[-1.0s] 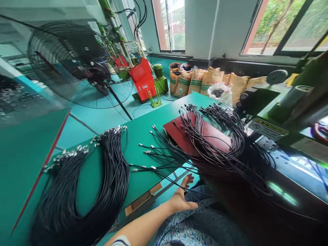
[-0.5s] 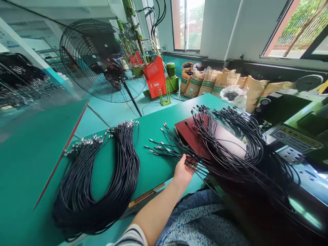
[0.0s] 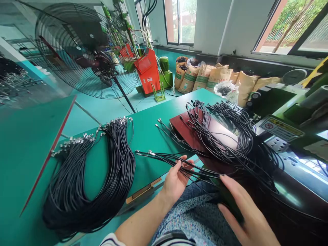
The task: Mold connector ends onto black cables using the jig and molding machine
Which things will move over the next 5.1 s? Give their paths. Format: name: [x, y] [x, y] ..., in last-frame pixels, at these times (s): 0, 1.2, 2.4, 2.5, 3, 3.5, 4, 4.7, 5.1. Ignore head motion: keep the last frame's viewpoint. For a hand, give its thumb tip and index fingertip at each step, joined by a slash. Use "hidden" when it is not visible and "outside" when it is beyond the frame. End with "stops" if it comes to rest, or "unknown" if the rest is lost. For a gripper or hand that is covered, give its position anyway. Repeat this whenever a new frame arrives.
bundle of black cables with metal plugs: [179, 166] [189, 161] [206, 149] [256, 167] outside outside outside outside outside
left hand: [181, 160]/[186, 156] [185, 154]/[187, 154] [232, 155]/[231, 163] [310, 190]/[286, 193] unknown

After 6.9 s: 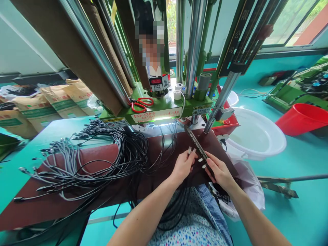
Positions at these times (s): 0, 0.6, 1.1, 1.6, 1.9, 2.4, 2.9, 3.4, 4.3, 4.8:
long metal jig bar: [199, 148] [196, 149] [197, 148] [198, 150] [198, 150] [195, 151] [198, 149] [195, 151] [197, 153] [194, 155]
left hand: [195, 151]/[195, 158] [199, 155]/[194, 163] [195, 152]/[194, 160] [192, 150]/[188, 155] [193, 149]/[189, 154] [194, 148]/[188, 154] [188, 145]/[186, 154] [189, 147]/[185, 156] [183, 147]/[176, 161] [181, 147]/[175, 161]
right hand: [207, 158]/[201, 150] [205, 161]/[200, 151] [206, 160]/[201, 151] [207, 160]/[201, 151] [207, 161]/[201, 152] [204, 162]/[199, 152] [208, 160]/[201, 152] [205, 163]/[199, 153] [209, 163]/[201, 154] [206, 166]/[198, 156]

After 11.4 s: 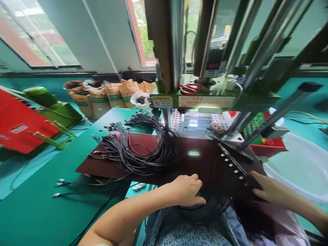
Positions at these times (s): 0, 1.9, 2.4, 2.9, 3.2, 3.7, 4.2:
left hand: [206, 202]/[205, 195] [193, 120]/[194, 123] [188, 123]/[190, 121] [193, 120]/[192, 119] stops
right hand: [256, 189]/[252, 182] [207, 120]/[209, 120] [210, 121]/[208, 122] [206, 121]/[205, 122] [207, 121]/[204, 121] [202, 121]/[201, 121] unknown

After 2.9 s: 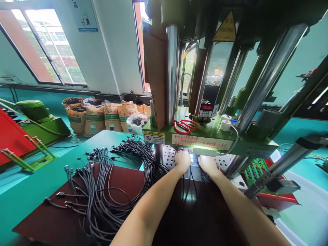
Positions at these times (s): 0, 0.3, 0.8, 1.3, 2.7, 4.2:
small set of black cables with molded ends: [190, 180] [189, 181] [189, 181] [187, 181] [189, 183] [193, 195]
left hand: [187, 154]/[186, 152] [185, 154]/[187, 153] [186, 155]/[187, 154] [186, 154]/[187, 154] [187, 152]/[188, 151] [194, 207]/[189, 204]

